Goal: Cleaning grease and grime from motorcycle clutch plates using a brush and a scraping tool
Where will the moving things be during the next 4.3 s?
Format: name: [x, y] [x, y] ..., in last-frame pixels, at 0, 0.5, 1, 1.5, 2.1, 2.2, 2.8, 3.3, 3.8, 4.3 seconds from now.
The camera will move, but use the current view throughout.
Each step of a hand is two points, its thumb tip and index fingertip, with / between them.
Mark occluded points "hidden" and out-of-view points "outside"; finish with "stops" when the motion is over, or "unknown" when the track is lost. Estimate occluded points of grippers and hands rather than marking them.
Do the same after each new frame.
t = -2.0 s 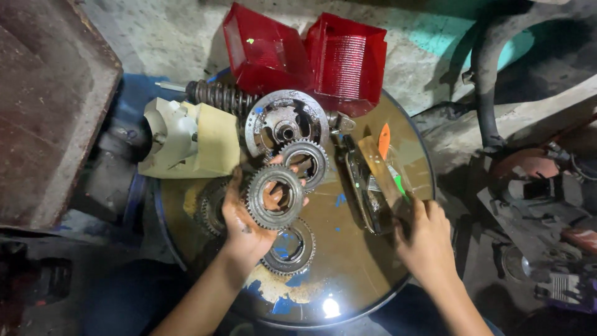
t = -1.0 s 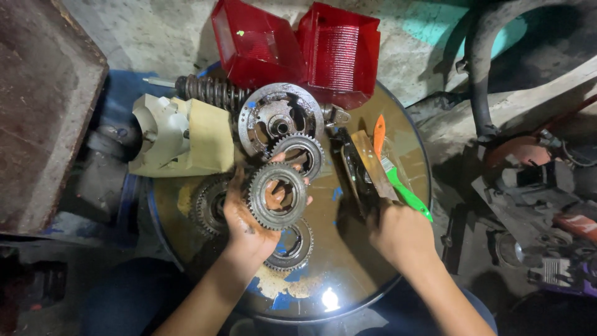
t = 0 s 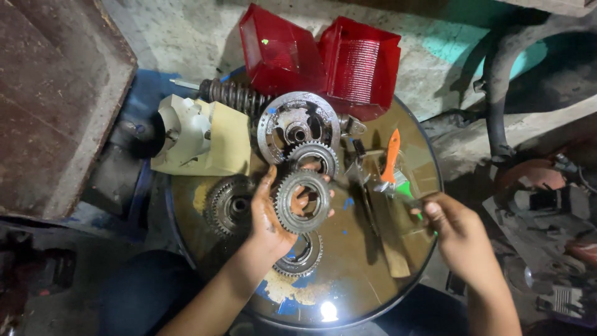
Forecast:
steel ring gear: [302, 201] [308, 211] [314, 219] [310, 217] [311, 221] [314, 222] [311, 212] [305, 212] [301, 213] [306, 207]
small black wire brush: [396, 201] [365, 195] [349, 214] [366, 192] [357, 214] [349, 217] [342, 203] [350, 192] [342, 198] [351, 198]
left hand: [272, 170]/[315, 167] [286, 175]/[326, 178] [299, 180]/[337, 189] [297, 183]/[331, 185] [298, 184]/[332, 189] [303, 184]/[337, 191] [309, 172]/[333, 188] [303, 175]/[331, 187] [290, 169]/[327, 182] [280, 170]/[329, 175]
right hand: [429, 205]/[416, 218] [407, 194]/[398, 202] [362, 214]/[368, 212] [380, 201]/[389, 198] [368, 213]/[372, 217] [356, 216]/[359, 220] [349, 199]/[361, 209] [360, 190]/[370, 190] [355, 203]/[361, 207] [366, 203]/[368, 204]

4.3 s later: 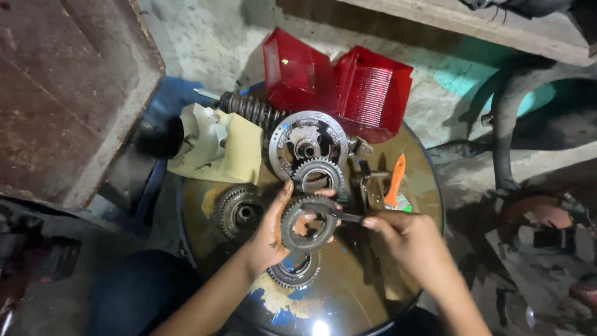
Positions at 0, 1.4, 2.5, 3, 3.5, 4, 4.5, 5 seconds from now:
steel ring gear: [309, 222] [299, 223] [300, 215] [315, 223] [325, 231] [323, 229] [319, 226] [308, 226]
small black wire brush: [353, 218] [334, 222] [357, 214] [360, 224] [366, 230] [372, 223] [341, 216] [344, 204]
left hand: [288, 185]/[333, 194] [295, 195]/[322, 194] [289, 179]/[324, 185] [310, 192]/[336, 197] [330, 199]/[350, 207] [328, 191]/[353, 206] [316, 190]/[330, 188] [310, 189]/[334, 196]
right hand: [367, 225]/[368, 226] [340, 225]/[346, 225] [369, 217]/[372, 223] [369, 226]/[374, 230] [379, 229]/[382, 232] [392, 228]/[403, 220] [346, 223]/[353, 215] [360, 207]/[359, 190]

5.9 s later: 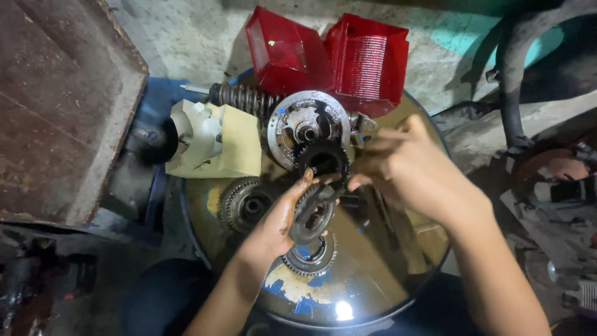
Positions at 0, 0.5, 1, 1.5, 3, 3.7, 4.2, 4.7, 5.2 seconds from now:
steel ring gear: [312, 213] [306, 218] [303, 193] [306, 190] [322, 195] [315, 195] [306, 194] [315, 196] [321, 201]
small black wire brush: [340, 191] [325, 219] [357, 207] [328, 222] [336, 222] [334, 229] [341, 228] [337, 231] [340, 237]
left hand: [307, 175]/[333, 178] [304, 173]/[328, 189] [271, 166]/[307, 147] [265, 168]/[303, 146] [278, 172]/[327, 158] [273, 175]/[327, 161] [259, 174]/[313, 156] [272, 172]/[322, 161] [290, 176]/[333, 165]
right hand: [353, 188]/[351, 181] [337, 206]/[342, 207] [375, 208]/[381, 210] [343, 228]/[358, 248] [348, 225]/[363, 251] [347, 232]/[368, 252] [354, 229]/[372, 245] [350, 234]/[363, 253] [353, 239]/[369, 251]

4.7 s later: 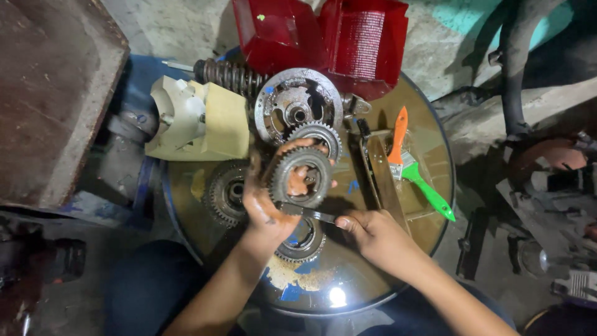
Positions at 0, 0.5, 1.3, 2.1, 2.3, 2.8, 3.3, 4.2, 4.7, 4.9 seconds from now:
steel ring gear: [300, 180] [305, 185] [308, 194] [311, 202] [310, 200] [320, 209] [305, 194] [301, 188] [309, 192] [309, 196]
small black wire brush: [326, 217] [329, 223] [348, 217] [363, 208] [356, 213] [355, 217] [354, 210] [361, 180] [348, 187] [353, 183]
left hand: [253, 155]/[308, 143] [271, 159]/[319, 147] [298, 171]/[328, 160] [308, 170]/[333, 166] [305, 168]/[329, 163] [326, 183]/[348, 175] [290, 200]/[321, 163] [281, 177]/[318, 147] [287, 165]/[324, 151] [281, 161]/[328, 153]
right hand: [338, 221]/[353, 240] [342, 225]/[359, 238] [361, 215]/[370, 209] [377, 205]/[396, 196] [370, 212]/[386, 207] [373, 212]/[388, 208] [366, 207]/[385, 203] [374, 180]/[379, 183] [352, 190]/[356, 190] [366, 182]/[369, 182]

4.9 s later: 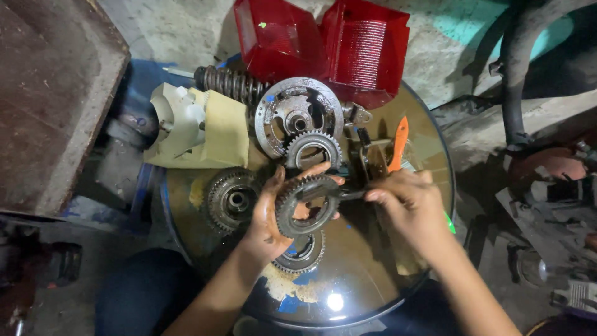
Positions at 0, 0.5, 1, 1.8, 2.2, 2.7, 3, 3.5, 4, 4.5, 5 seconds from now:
steel ring gear: [307, 206] [307, 205] [303, 205] [303, 204] [302, 205] [304, 208] [304, 205] [300, 199] stops
small black wire brush: [352, 195] [352, 197] [353, 189] [340, 197] [348, 195] [358, 190] [355, 190] [329, 193] [333, 193] [323, 202] [315, 208]
left hand: [280, 171]/[328, 164] [296, 172]/[330, 170] [287, 172]/[326, 167] [283, 170]/[324, 164] [279, 168]/[324, 165] [285, 170]/[328, 168] [283, 168]/[325, 164] [274, 169]/[313, 156] [267, 169]/[303, 157] [271, 169]/[308, 156] [271, 169]/[309, 155]
right hand: [365, 194]/[368, 194] [360, 195]/[368, 194] [366, 187]/[368, 183] [353, 196]/[357, 200] [359, 194]/[365, 201] [372, 193]/[379, 205] [371, 196]/[375, 213] [338, 210]/[353, 232] [344, 205]/[356, 233] [334, 211]/[351, 240] [324, 220]/[338, 249]

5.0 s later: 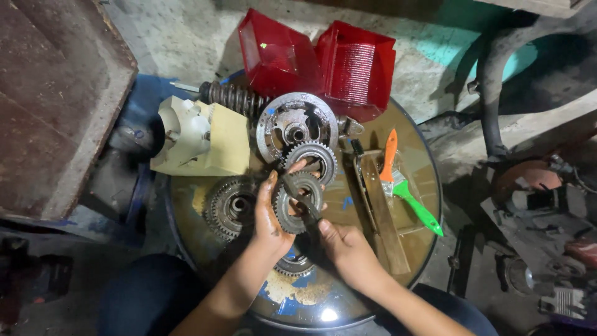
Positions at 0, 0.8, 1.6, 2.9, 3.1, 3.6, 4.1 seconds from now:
steel ring gear: [298, 202] [296, 203] [292, 199] [296, 170] [297, 165] [308, 171] [310, 180]
small black wire brush: [312, 212] [316, 207] [323, 194] [355, 193] [354, 202] [357, 206] [337, 222]
left hand: [271, 175]/[306, 162] [272, 176]/[302, 165] [268, 163]/[292, 157] [280, 133]/[323, 130] [288, 141]/[329, 135] [307, 151]/[340, 144] [302, 166]/[341, 151]
right hand: [321, 223]/[335, 251] [326, 219]/[342, 247] [333, 204]/[342, 234] [380, 192]/[388, 200] [380, 204]/[381, 203] [379, 213]/[396, 219] [351, 224]/[366, 226]

